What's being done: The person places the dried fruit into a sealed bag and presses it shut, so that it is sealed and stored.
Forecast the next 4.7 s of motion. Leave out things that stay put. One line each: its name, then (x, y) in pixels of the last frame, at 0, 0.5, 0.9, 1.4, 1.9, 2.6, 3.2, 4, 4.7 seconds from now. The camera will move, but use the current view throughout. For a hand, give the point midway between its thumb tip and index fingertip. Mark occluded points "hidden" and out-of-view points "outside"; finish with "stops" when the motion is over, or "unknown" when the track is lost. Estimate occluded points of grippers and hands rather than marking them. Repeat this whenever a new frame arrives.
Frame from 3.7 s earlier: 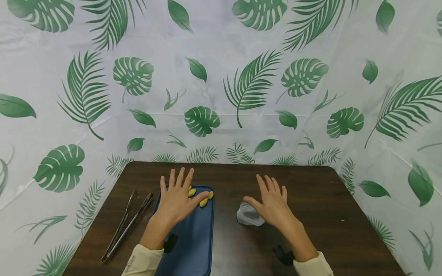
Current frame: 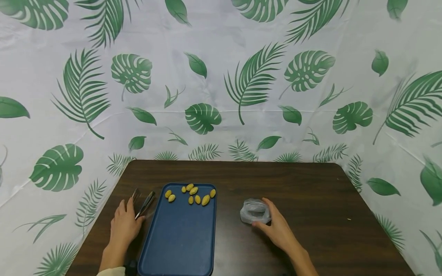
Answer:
metal tongs: (128, 222) (128, 220) (128, 220) (125, 220) (127, 222) (136, 214) (145, 210) (151, 213) (150, 215)
left hand: (140, 207) (136, 208) (134, 210) (133, 210) (134, 210) (143, 201) (151, 201) (159, 210) (159, 212)

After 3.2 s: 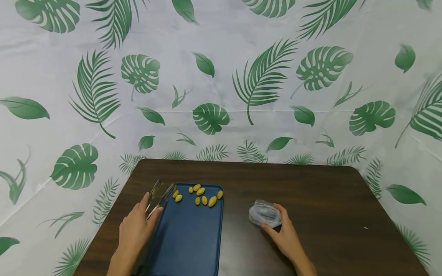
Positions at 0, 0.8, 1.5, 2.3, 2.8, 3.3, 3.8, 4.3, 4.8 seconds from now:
metal tongs: (146, 213) (153, 215) (155, 217) (155, 220) (158, 219) (165, 218) (171, 219) stops
yellow oval dried fruit: (179, 198) (179, 198) (179, 198) (177, 198) (183, 196) (192, 191) (202, 191) stops
left hand: (158, 200) (165, 210) (166, 212) (166, 213) (170, 213) (178, 211) (182, 213) (183, 211) (187, 211)

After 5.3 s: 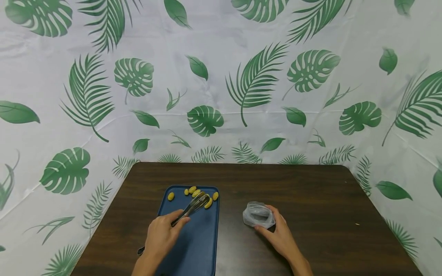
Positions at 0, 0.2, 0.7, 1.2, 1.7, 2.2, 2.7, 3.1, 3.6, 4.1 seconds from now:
metal tongs: (177, 221) (180, 221) (188, 222) (195, 222) (201, 222) (206, 222) (216, 222) (222, 220) (227, 219) (227, 218)
yellow oval dried fruit: (207, 196) (210, 197) (219, 199) (226, 200) (232, 201) (237, 203) (247, 205) (254, 205) (259, 206) (259, 206)
left hand: (190, 215) (193, 215) (201, 216) (209, 217) (214, 217) (221, 218) (230, 218) (236, 217) (242, 217) (243, 217)

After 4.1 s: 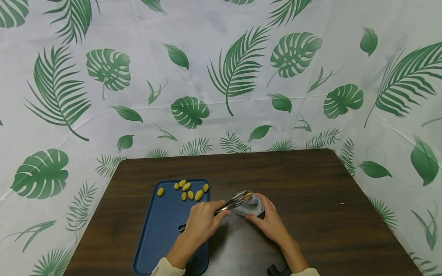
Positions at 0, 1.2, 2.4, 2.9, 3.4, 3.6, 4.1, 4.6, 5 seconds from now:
metal tongs: (217, 210) (202, 208) (190, 212) (183, 210) (173, 211) (170, 212) (166, 213) stops
yellow oval dried fruit: (249, 195) (250, 206) stops
left hand: (232, 207) (215, 202) (203, 206) (195, 207) (186, 207) (183, 207) (177, 211) (175, 211) (174, 213)

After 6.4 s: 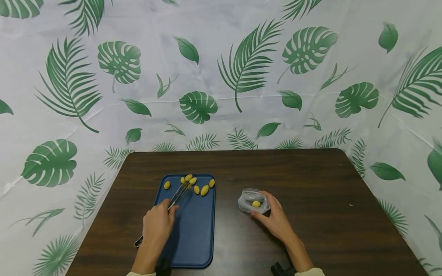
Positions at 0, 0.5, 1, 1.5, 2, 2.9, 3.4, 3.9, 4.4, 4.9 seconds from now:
metal tongs: (166, 212) (165, 208) (168, 207) (172, 207) (178, 208) (191, 213) (200, 212) (206, 211) (209, 210) (214, 211)
yellow oval dried fruit: (189, 185) (188, 177) (193, 176) (197, 176) (207, 178) (223, 186) (232, 190) (238, 191) (241, 192) (247, 193)
left hand: (177, 206) (176, 201) (179, 199) (183, 201) (191, 203) (205, 210) (214, 208) (219, 207) (224, 206) (228, 207)

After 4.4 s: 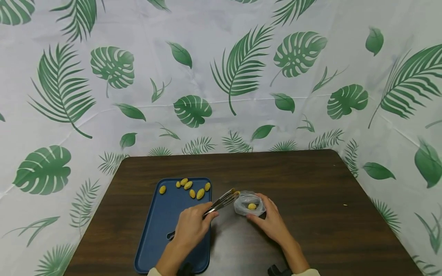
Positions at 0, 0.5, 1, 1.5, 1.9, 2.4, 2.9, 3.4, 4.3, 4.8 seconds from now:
metal tongs: (204, 214) (210, 214) (214, 215) (218, 214) (209, 213) (201, 212) (196, 211) (189, 210) (181, 211) (178, 209)
yellow oval dried fruit: (236, 194) (242, 195) (246, 198) hidden hidden hidden hidden hidden hidden hidden
left hand: (219, 209) (223, 209) (228, 211) (230, 211) (222, 210) (214, 208) (210, 208) (203, 205) (194, 206) (190, 205)

